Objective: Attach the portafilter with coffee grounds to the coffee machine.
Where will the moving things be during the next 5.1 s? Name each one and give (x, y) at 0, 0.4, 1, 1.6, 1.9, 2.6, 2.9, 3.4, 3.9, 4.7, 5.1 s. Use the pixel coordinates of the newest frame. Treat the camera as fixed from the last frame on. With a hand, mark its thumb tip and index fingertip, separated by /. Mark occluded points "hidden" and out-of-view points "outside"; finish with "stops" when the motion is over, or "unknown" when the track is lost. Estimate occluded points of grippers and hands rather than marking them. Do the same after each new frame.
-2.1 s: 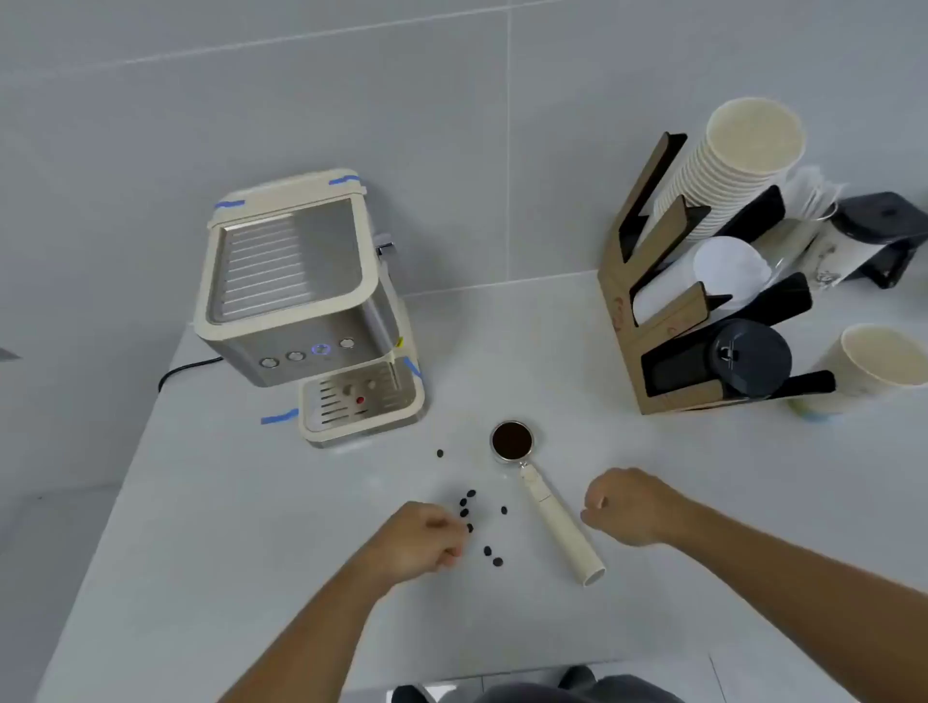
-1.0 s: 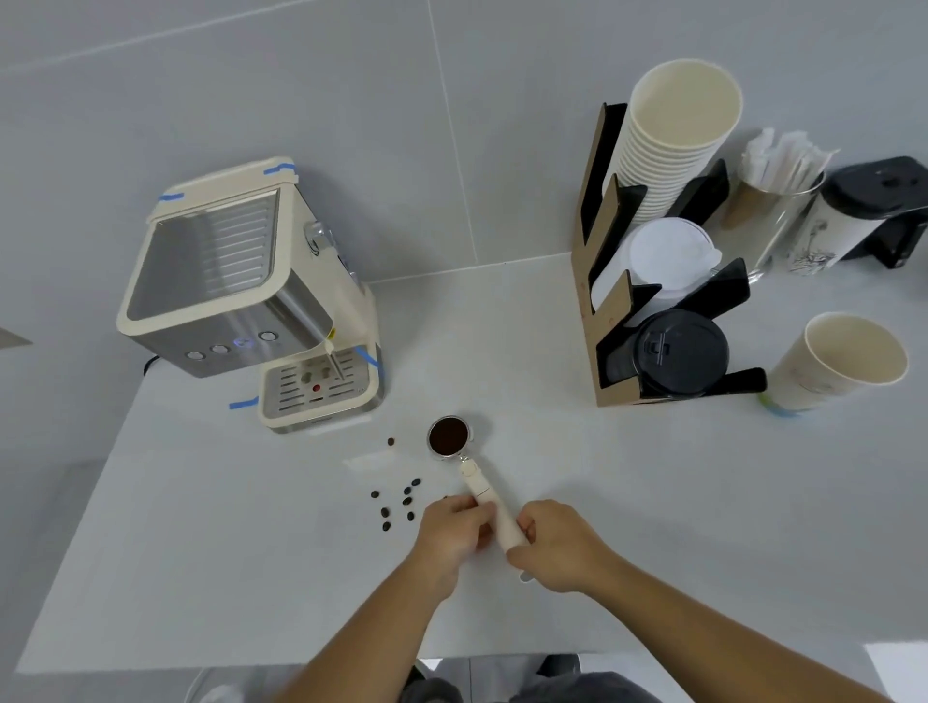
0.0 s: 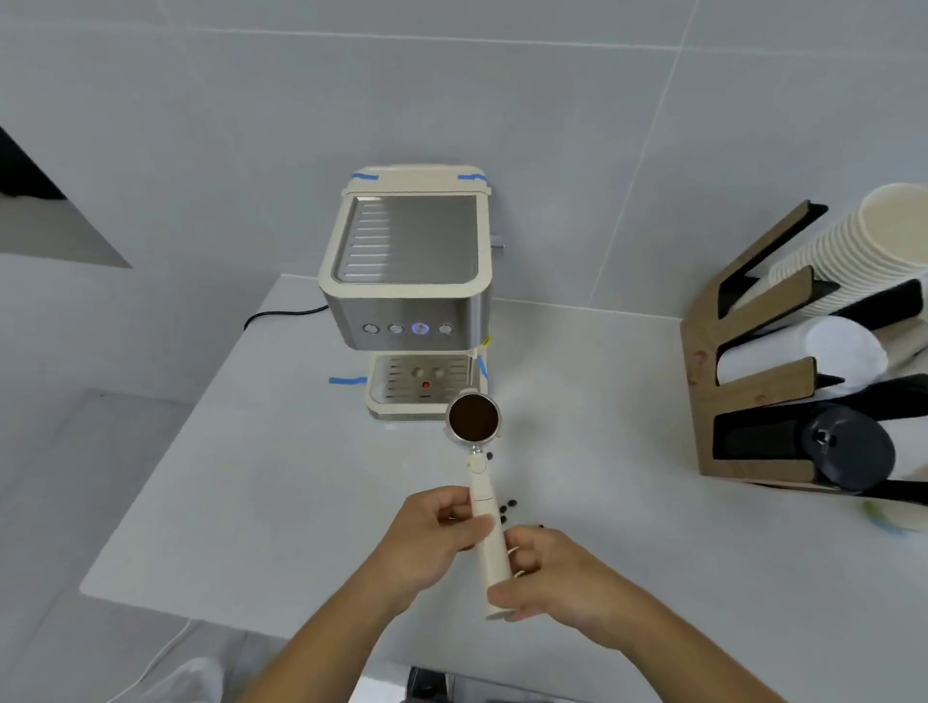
portafilter with cream handle: (484, 497) (428, 503) (400, 456) (405, 413) (404, 401) (384, 383) (376, 382) (406, 387) (369, 378) (355, 385) (352, 381)
left hand: (488, 521)/(493, 506) (423, 516)/(431, 500) (307, 359)/(311, 339) (385, 261)/(383, 266) (423, 263)/(436, 230) stops
right hand: (487, 605)/(475, 560) (411, 606)/(406, 557) (378, 535)/(383, 502) (381, 474)/(384, 443) (383, 460)/(383, 428) (340, 424)/(357, 385) (330, 410)/(354, 376) (376, 432)/(378, 394) (322, 394)/(347, 371) (294, 413)/(327, 387) (294, 403)/(328, 378)

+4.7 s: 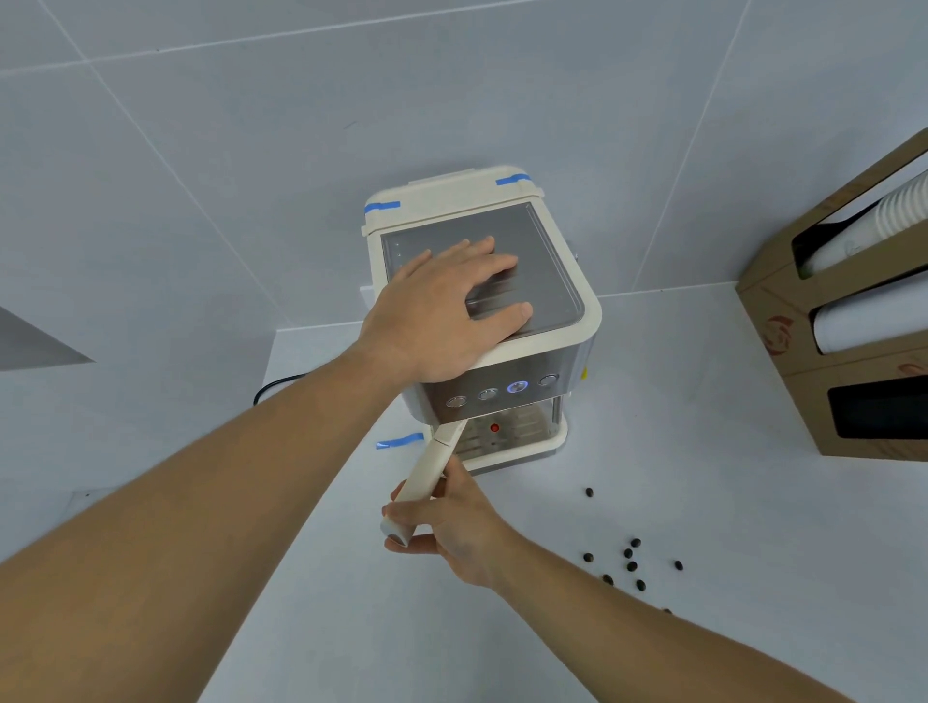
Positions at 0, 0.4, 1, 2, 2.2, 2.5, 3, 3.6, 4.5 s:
portafilter with cream handle: (434, 458) (428, 454) (406, 438) (478, 454) (480, 452) (497, 451) (511, 448) stops
left hand: (527, 305)/(515, 253) (526, 303)/(515, 253) (527, 305)/(518, 254) (522, 303)/(514, 252) (521, 302)/(515, 253) (519, 304)/(513, 253) (519, 304)/(514, 255) (519, 301)/(512, 256) (521, 329)/(515, 351)
right hand: (382, 521)/(403, 470) (378, 507)/(400, 459) (356, 457)/(391, 433) (442, 511)/(442, 464) (447, 497)/(451, 452) (480, 495)/(470, 454) (502, 500)/(492, 460) (494, 475)/(494, 476) (621, 446)/(600, 442)

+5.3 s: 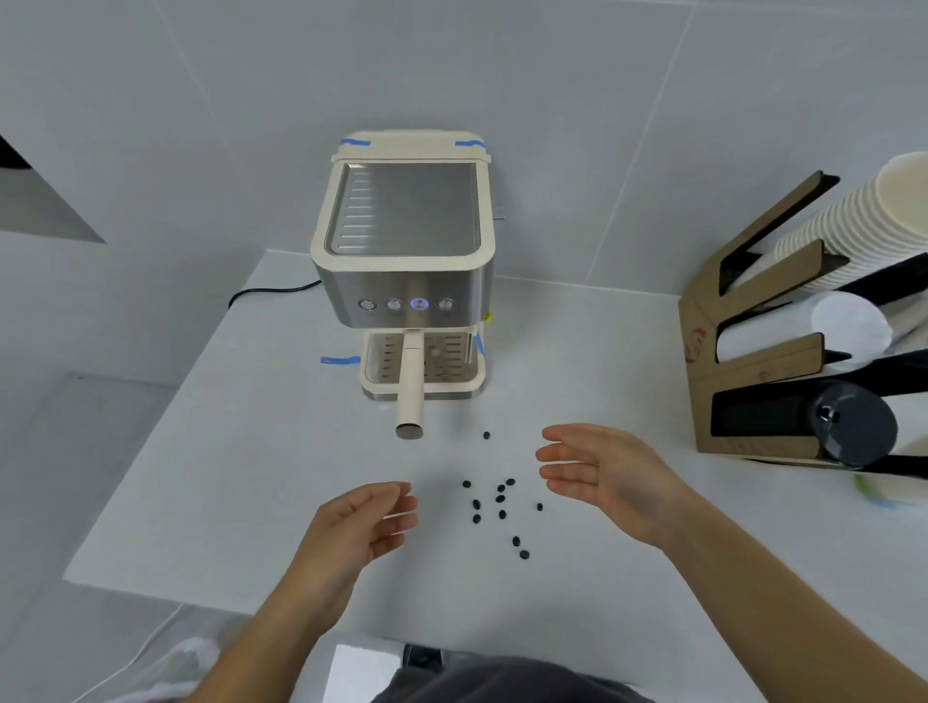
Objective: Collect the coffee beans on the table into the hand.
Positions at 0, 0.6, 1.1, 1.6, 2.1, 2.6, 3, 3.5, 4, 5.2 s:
small bunch of coffee beans: (503, 488) (503, 488) (503, 488) (503, 488) (502, 494) (501, 492) (499, 496) (458, 508) (423, 539) (388, 552)
left hand: (390, 495)/(411, 496) (418, 548)/(435, 556) (420, 548)/(436, 558) (412, 545)/(428, 553) (408, 534)/(429, 544) (421, 522)/(440, 533) (420, 521)/(441, 532) (421, 503)/(455, 518) (415, 503)/(455, 512) (381, 514)/(420, 530)
right hand: (553, 436)/(541, 439) (541, 524)/(532, 517) (518, 516)/(507, 499) (514, 503)/(499, 480) (514, 495)/(514, 496) (510, 493)/(502, 497) (509, 501)/(494, 505) (456, 517)/(444, 517) (436, 522)/(412, 522) (475, 518)/(460, 497)

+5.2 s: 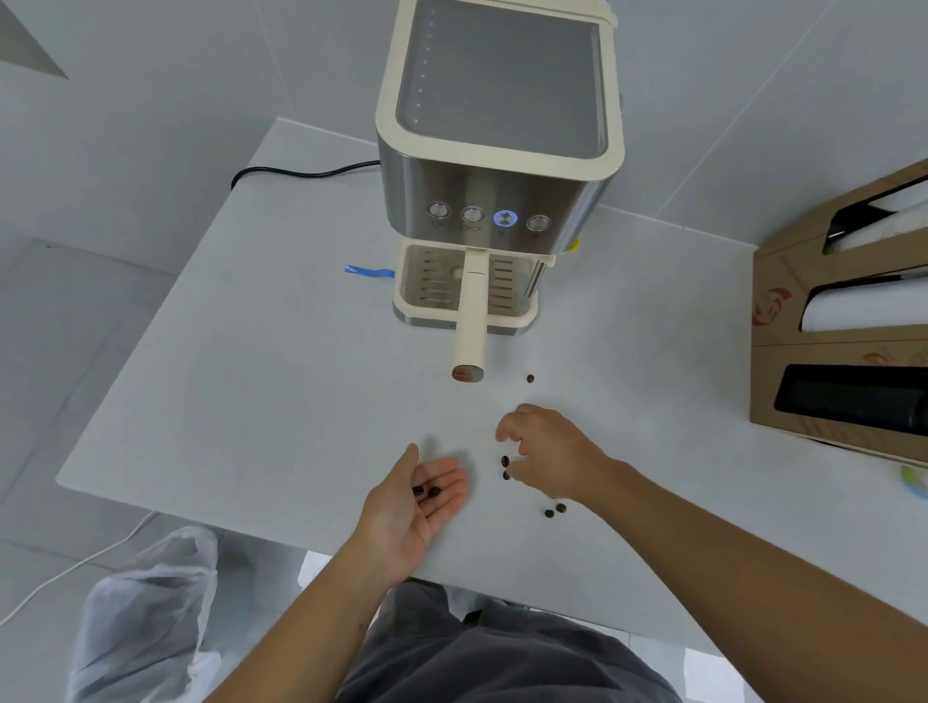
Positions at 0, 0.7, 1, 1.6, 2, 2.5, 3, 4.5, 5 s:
small bunch of coffee beans: (426, 491) (420, 494) (419, 494) (434, 490) (470, 484) (480, 493) (451, 494) (445, 499) (479, 483)
pair of coffee beans: (506, 468) hidden hidden (509, 462) (501, 479) (483, 495) hidden hidden hidden
dark coffee bean: (541, 468) (541, 468) (541, 468) (541, 468) (541, 468) (541, 468) (541, 468) (547, 462) (498, 476)
left hand: (417, 448)/(458, 470) (411, 452)/(453, 472) (410, 451)/(451, 471) (422, 447)/(464, 470) (459, 439)/(504, 467) (473, 441)/(514, 474) (446, 443)/(487, 475) (439, 447)/(479, 479) (472, 432)/(518, 464)
right hand: (514, 462)/(497, 436) (531, 465)/(521, 473) (525, 463)/(516, 471) (514, 469)/(506, 471) (498, 480)/(476, 483) (566, 467)/(535, 451) (592, 476)/(572, 448) (570, 472)/(560, 473) (501, 474)/(495, 474)

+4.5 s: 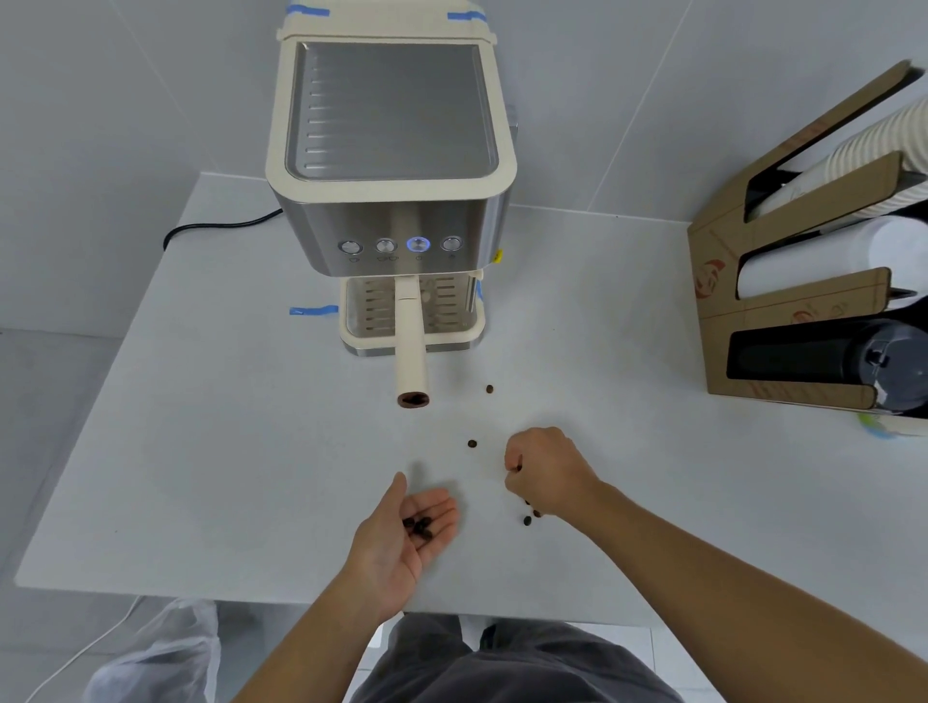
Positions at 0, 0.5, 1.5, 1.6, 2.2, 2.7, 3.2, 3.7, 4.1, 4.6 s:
small bunch of coffee beans: (418, 526) (448, 504) (411, 509) (407, 508) (403, 508) (419, 502) (416, 509) (401, 518) stops
dark coffee bean: (515, 470) (462, 495) hidden hidden hidden hidden hidden hidden hidden hidden
dark coffee bean: (490, 388) (490, 388) (492, 381) (491, 382) (492, 383) (458, 471) hidden hidden hidden hidden
left hand: (405, 475)/(450, 499) (434, 454)/(484, 477) (395, 465)/(442, 486) (392, 465)/(438, 485) (386, 463)/(433, 481) (403, 464)/(449, 474) (401, 468)/(447, 484) (388, 476)/(432, 493) (386, 480)/(429, 500) (390, 478)/(433, 504)
right hand: (539, 475)/(531, 477) (468, 492)/(461, 493) (496, 383)/(490, 374) (500, 382)/(497, 380) (508, 387)/(502, 387) (461, 478)/(448, 474) (476, 471)/(463, 465) (472, 438)/(467, 435) (490, 445)/(483, 455) (492, 460)/(477, 465)

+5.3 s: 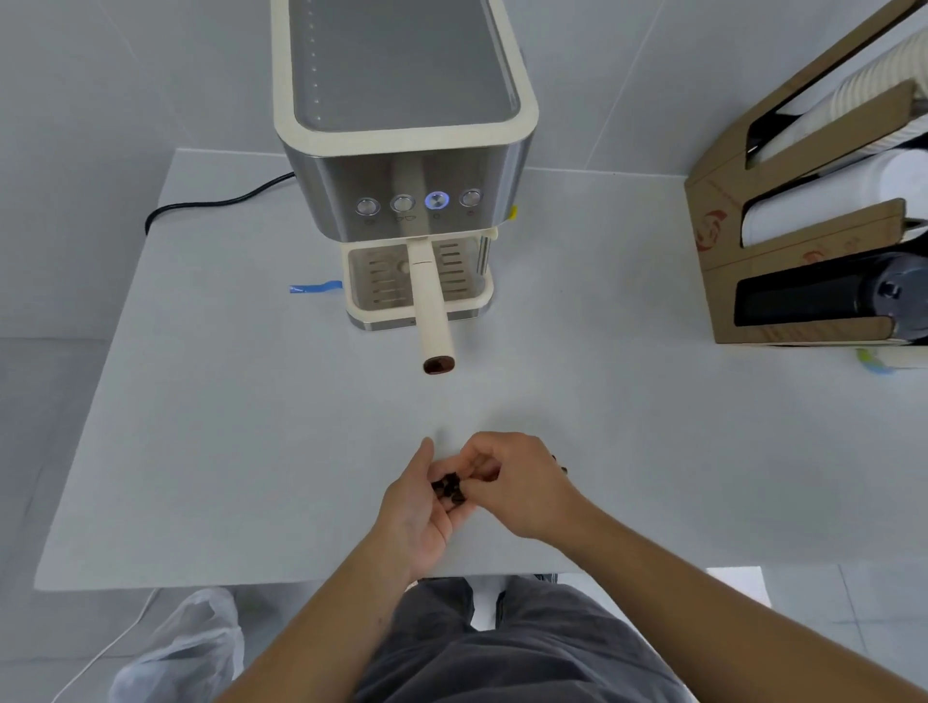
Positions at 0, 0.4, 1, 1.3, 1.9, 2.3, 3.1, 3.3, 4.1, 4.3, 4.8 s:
small bunch of coffee beans: (448, 488) (446, 490) (445, 495) (442, 493) (436, 494) (436, 492) (431, 488) (427, 486) (418, 497) (412, 502) (413, 577)
three coffee beans: (556, 472) (556, 472) (556, 472) (556, 468) (550, 469) (551, 469) (553, 470) (552, 470) (547, 461) (543, 451) (526, 479)
left hand: (432, 442)/(479, 464) (434, 443)/(478, 469) (433, 447)/(478, 475) (430, 446)/(475, 474) (422, 446)/(469, 474) (423, 443)/(469, 472) (418, 439)/(463, 466) (414, 439)/(460, 467) (403, 449)/(449, 476) (394, 456)/(444, 477) (372, 539)/(433, 531)
right hand: (472, 484)/(458, 479) (540, 492)/(527, 473) (556, 483)/(548, 456) (554, 475)/(549, 460) (567, 471)/(555, 473) (566, 469)/(556, 473) (561, 469)/(554, 474) (560, 469)/(554, 476) (546, 474)/(540, 470) (541, 464)/(540, 460) (530, 486)/(530, 488)

